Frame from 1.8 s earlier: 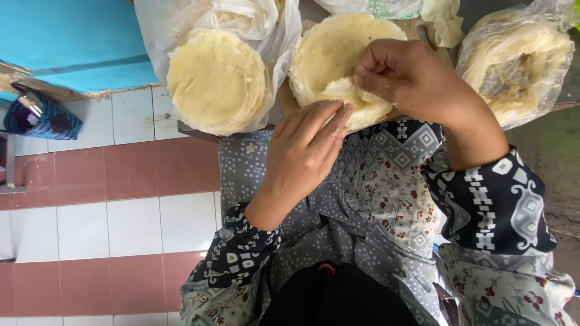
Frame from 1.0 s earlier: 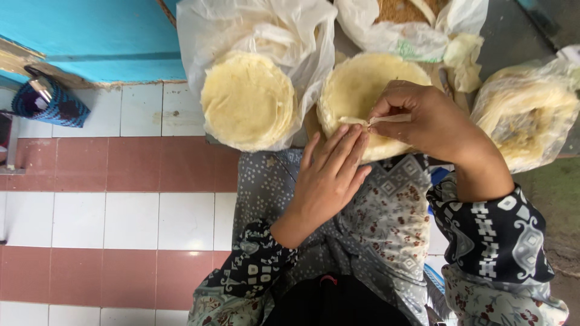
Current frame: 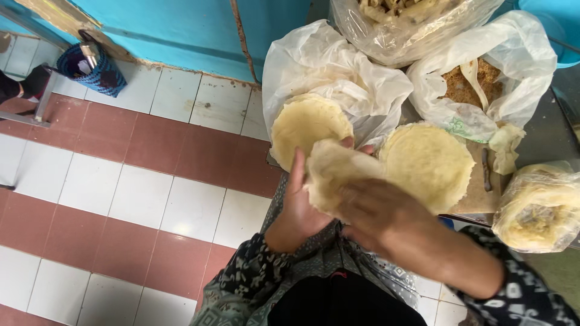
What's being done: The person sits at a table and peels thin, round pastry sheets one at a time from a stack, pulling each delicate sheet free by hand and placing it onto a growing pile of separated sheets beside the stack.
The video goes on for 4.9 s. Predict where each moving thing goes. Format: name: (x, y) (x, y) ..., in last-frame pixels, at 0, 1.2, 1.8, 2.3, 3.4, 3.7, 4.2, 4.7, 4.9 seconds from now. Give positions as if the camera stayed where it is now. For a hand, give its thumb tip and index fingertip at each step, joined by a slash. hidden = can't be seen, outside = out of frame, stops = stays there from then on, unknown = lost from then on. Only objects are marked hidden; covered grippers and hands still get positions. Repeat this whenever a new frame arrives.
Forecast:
thin round pastry sheet: (341, 174) (317, 138) (311, 134) (314, 132) (314, 132) (314, 132) (314, 132) hidden hidden
thin round pastry sheet: hidden hidden hidden hidden (408, 178) (334, 163) (329, 195) (313, 135) (314, 135)
small bunch of pastry sheets: hidden hidden hidden (409, 161) (489, 155) (460, 135) (440, 154) stops
left hand: (302, 148)/(353, 140) (295, 112)/(295, 108) (311, 151)/(302, 116) (365, 199)/(371, 186) (361, 185)/(366, 178) (320, 164)/(316, 153) (304, 188)/(308, 176) (300, 105)/(295, 104) (296, 106)/(291, 103)
right hand: (357, 230)/(347, 202) (342, 113)/(341, 112) (408, 176)/(409, 165) (417, 182)/(416, 177) (558, 155)/(546, 143) (459, 173)/(460, 166) (340, 204)/(327, 187) (338, 113)/(340, 113) (344, 114)/(346, 111)

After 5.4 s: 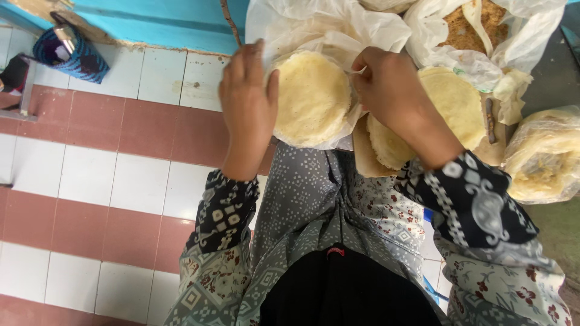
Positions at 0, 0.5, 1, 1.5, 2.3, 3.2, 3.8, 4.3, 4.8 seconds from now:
small bunch of pastry sheets: (444, 107) (434, 108) (424, 117) (474, 106) (450, 93) (437, 96) stops
thin round pastry sheet: hidden hidden hidden hidden (347, 147) (296, 58) (307, 94) stops
left hand: (275, 69)/(259, 43) (369, 154)/(372, 142) (388, 152)/(386, 137) (428, 167)/(444, 123) (321, 109)/(333, 108) (286, 86)/(290, 81) (290, 138)/(289, 122) (329, 126)/(315, 86) (336, 130)/(321, 89)
right hand: (357, 75)/(359, 69) (415, 153)/(422, 141) (446, 141)/(444, 135) (513, 126)/(496, 107) (453, 135)/(455, 126) (340, 92)/(334, 89) (352, 129)/(341, 116) (304, 54)/(305, 46) (317, 74)/(313, 67)

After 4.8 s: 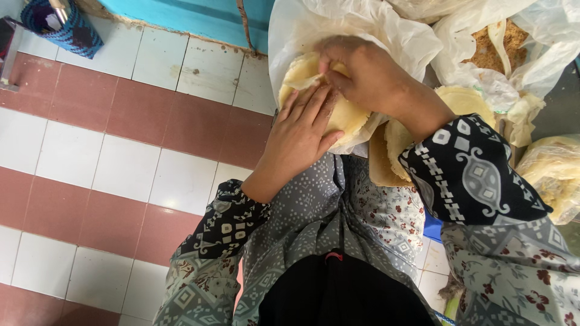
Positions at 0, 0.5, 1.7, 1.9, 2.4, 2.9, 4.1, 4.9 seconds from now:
small bunch of pastry sheets: (460, 104) (460, 104) (447, 132) (448, 132) (445, 132) (444, 141) (451, 152) (475, 165)
thin round pastry sheet: (324, 95) (326, 96) (335, 96) stops
thin round pastry sheet: hidden hidden hidden hidden hidden hidden (423, 149) (398, 116)
left hand: (344, 134)/(333, 92) (330, 111)/(321, 69) (389, 150)/(394, 144) (382, 149)/(385, 142) (381, 149)/(384, 142) (375, 134)/(382, 127) (402, 128)/(405, 125) (319, 92)/(332, 84)
right hand: (332, 75)/(328, 68) (353, 51)/(357, 45) (402, 159)/(403, 155) (401, 161)/(403, 156) (399, 157)/(405, 150) (389, 182)/(395, 173) (429, 174)/(432, 165) (530, 180)/(527, 171)

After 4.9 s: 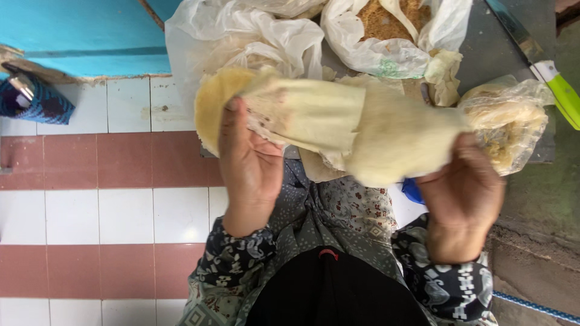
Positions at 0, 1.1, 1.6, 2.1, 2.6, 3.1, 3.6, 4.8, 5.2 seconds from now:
small bunch of pastry sheets: (406, 136) (349, 102) (349, 102) (349, 102) (349, 102) (370, 98) (370, 103) (357, 115) (357, 114)
thin round pastry sheet: (304, 113) (254, 129) (253, 108) (254, 106) (245, 109) (238, 112) stops
left hand: (236, 108)/(247, 97) (229, 108)/(228, 96) (228, 83)/(228, 81) (228, 80)/(216, 70) (279, 127)/(256, 91) (288, 164)/(278, 123) (325, 142)/(325, 135) (329, 145)/(326, 135) (327, 148)/(325, 137)
right hand: (470, 134)/(467, 126) (293, 93)/(292, 92) (275, 76)/(283, 75) (287, 70)/(291, 63) (375, 79)/(379, 69) (375, 141)/(375, 128) (364, 140)/(365, 130) (337, 151)/(336, 141) (339, 150)/(337, 142)

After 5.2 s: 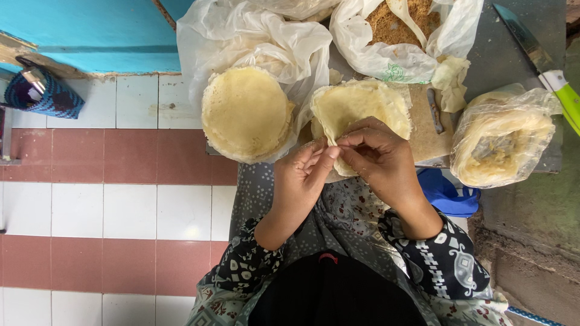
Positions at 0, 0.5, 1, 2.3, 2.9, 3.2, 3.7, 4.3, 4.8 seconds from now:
small bunch of pastry sheets: (362, 118) (363, 123) (387, 108) (362, 107) (362, 107) (362, 107) (362, 107) (362, 107) (375, 110)
thin round pastry sheet: hidden hidden (336, 121) (249, 109) (267, 102) (266, 105) (262, 108) (249, 109) (245, 110)
left hand: (332, 150)/(330, 140) (328, 148)/(328, 139) (303, 141)/(311, 139) (228, 105)/(220, 96) (240, 84)/(232, 75) (236, 80)/(232, 75) (273, 100)/(264, 76) (269, 161)/(265, 129) (380, 281)/(392, 240)
right hand: (343, 152)/(341, 144) (354, 142)/(356, 134) (427, 119)/(425, 114) (311, 101)/(304, 85) (307, 79)/(309, 74) (308, 86)/(308, 79) (312, 91)/(312, 79) (306, 160)/(288, 141) (363, 147)/(364, 136)

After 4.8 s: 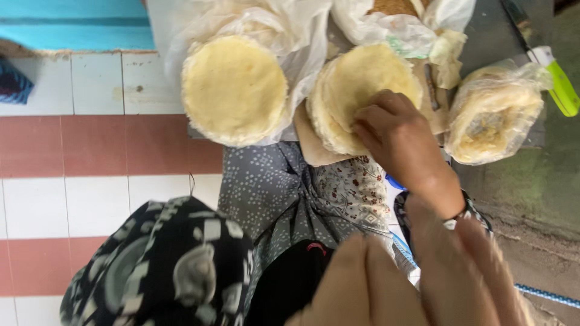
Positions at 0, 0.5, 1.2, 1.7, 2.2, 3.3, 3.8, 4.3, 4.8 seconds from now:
small bunch of pastry sheets: (374, 86) (369, 84) (357, 103) (357, 110) (386, 117) (383, 78) stops
thin round pastry sheet: hidden hidden hidden (333, 126) (307, 127) (262, 116) (250, 64) (255, 66) (254, 67)
left hand: (389, 262)/(400, 221) (362, 273)/(374, 239) (330, 142)/(332, 131) (307, 132)/(314, 129) (240, 133)/(249, 125) (228, 101)/(221, 89) (204, 41)/(207, 39) (210, 46)/(209, 50) (210, 48)/(196, 43)
right hand: (356, 128)/(357, 116) (365, 127)/(369, 119) (345, 140)/(344, 130) (378, 129)/(375, 127) (439, 112)/(431, 106) (293, 110)/(288, 94) (273, 55)/(261, 30) (268, 28)/(278, 39) (277, 32)/(284, 36)

